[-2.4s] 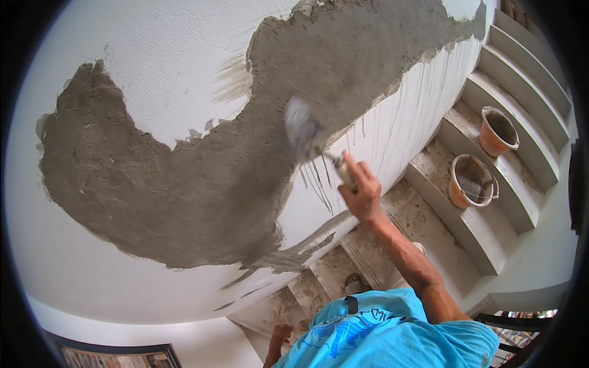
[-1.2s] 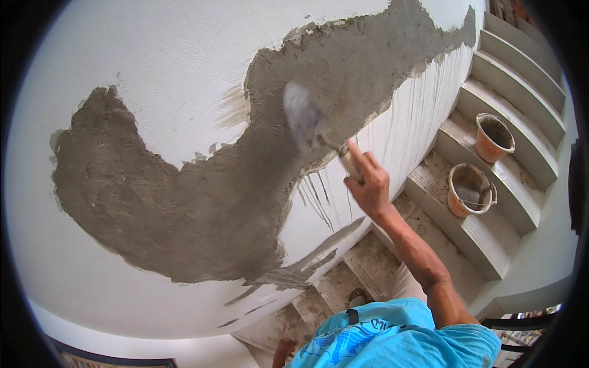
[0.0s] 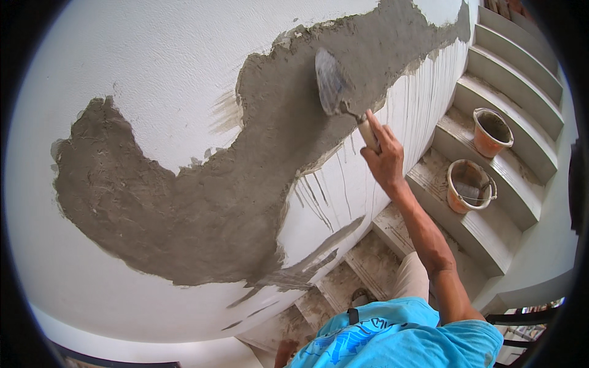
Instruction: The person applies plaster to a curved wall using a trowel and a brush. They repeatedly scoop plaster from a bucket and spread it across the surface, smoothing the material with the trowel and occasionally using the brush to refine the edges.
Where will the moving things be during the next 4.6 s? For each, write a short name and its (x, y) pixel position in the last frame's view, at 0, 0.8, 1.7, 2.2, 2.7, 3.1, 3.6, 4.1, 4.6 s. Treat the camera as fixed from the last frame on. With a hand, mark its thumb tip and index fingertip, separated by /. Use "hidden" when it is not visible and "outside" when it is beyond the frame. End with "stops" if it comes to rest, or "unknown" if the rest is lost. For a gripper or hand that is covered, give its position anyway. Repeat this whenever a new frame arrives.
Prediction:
metal trowel with wooden handle: (341, 101) (323, 145) (336, 171) (380, 97) (361, 215) (385, 249) (419, 111) (402, 68) (404, 70)
left hand: (300, 343)/(300, 346) (304, 342)/(304, 345) (307, 338)/(307, 341) (307, 333)/(308, 335) (323, 321)/(323, 324) (335, 332)/(336, 334) (332, 317)/(333, 320) stops
right hand: (368, 148)/(368, 111) (366, 176)/(354, 148) (360, 208)/(357, 176) (398, 152)/(402, 112) (378, 244)/(374, 230) (388, 270)/(390, 263) (419, 148)/(426, 135) (407, 104)/(414, 96) (407, 105)/(415, 96)

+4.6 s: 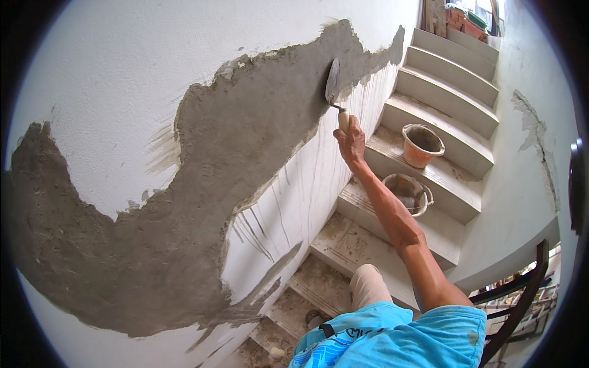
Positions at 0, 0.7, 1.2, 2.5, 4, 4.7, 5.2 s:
metal trowel with wooden handle: (335, 97) (319, 113) (309, 125) (364, 225) (396, 268) (378, 279) (398, 257)
paintbrush with wooden handle: (276, 353) (278, 356) (278, 356) (276, 356) (194, 276) (202, 316) (239, 332)
left hand: (289, 343)/(291, 345) (290, 344)/(292, 346) (284, 348)/(287, 351) (270, 364)/outside (192, 307)/(186, 297) (194, 324)/(190, 321) (232, 342)/(228, 343)
right hand: (338, 131)/(345, 122) (336, 147)/(341, 132) (325, 159)/(331, 142) (366, 241)/(366, 239) (394, 286)/(394, 288) (378, 294)/(379, 299) (395, 283)/(395, 278)

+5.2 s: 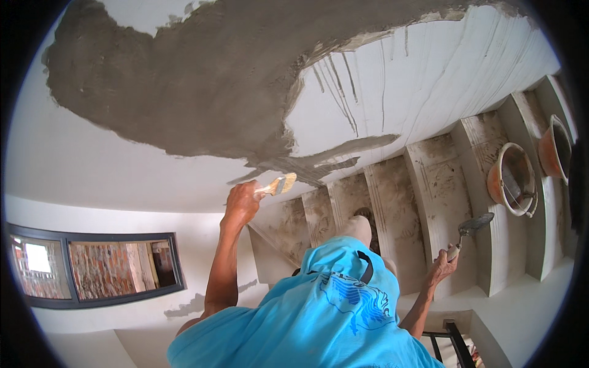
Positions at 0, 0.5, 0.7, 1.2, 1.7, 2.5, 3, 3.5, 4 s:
metal trowel with wooden handle: (467, 232) (443, 243) (452, 227) (499, 224) (530, 209) (543, 215) (548, 164) (515, 170) (470, 160)
paintbrush with wooden handle: (276, 187) (279, 157) (136, 137) (90, 115) (94, 103) (95, 103) (96, 102) (99, 104) (227, 175)
orange bucket with water and a plastic cup: (512, 179) (512, 179) (512, 179) (512, 179) (512, 179) (512, 179) (509, 181) (459, 203) (444, 189)
left hand: (263, 193)/(259, 191) (251, 176)/(255, 177) (152, 164)/(166, 143) (114, 120)/(120, 113) (115, 112)/(121, 110) (119, 109)/(123, 111) (118, 110)/(122, 112) (116, 111)/(118, 113) (224, 198)/(231, 200)
right hand: (444, 252)/(448, 248) (422, 261)/(423, 260) (431, 244)/(434, 241) (475, 233)/(485, 229) (508, 207)/(512, 207) (527, 208)/(527, 209) (527, 172)/(529, 173) (494, 192)/(494, 192) (456, 190)/(456, 187)

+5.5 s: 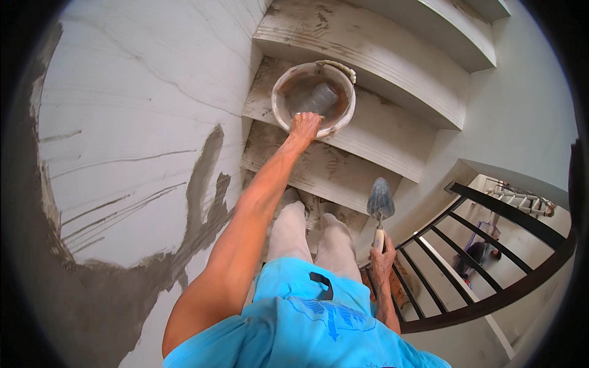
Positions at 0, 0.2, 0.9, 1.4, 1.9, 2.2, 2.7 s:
metal trowel with wooden handle: (380, 211) (375, 217) (362, 178) (329, 161) (305, 155) (296, 162) (315, 168)
paintbrush with wooden handle: hidden hidden (310, 112) (165, 167) hidden hidden hidden
left hand: (315, 122)/(314, 122) (317, 117)/(316, 117) (287, 129)/(294, 134) (153, 228)/(171, 209) unknown
right hand: (373, 250)/(380, 231) (369, 253)/(375, 236) (366, 211)/(365, 195) (346, 203)/(341, 186) (334, 191)/(327, 173) (328, 196)/(321, 179) (343, 204)/(333, 188)

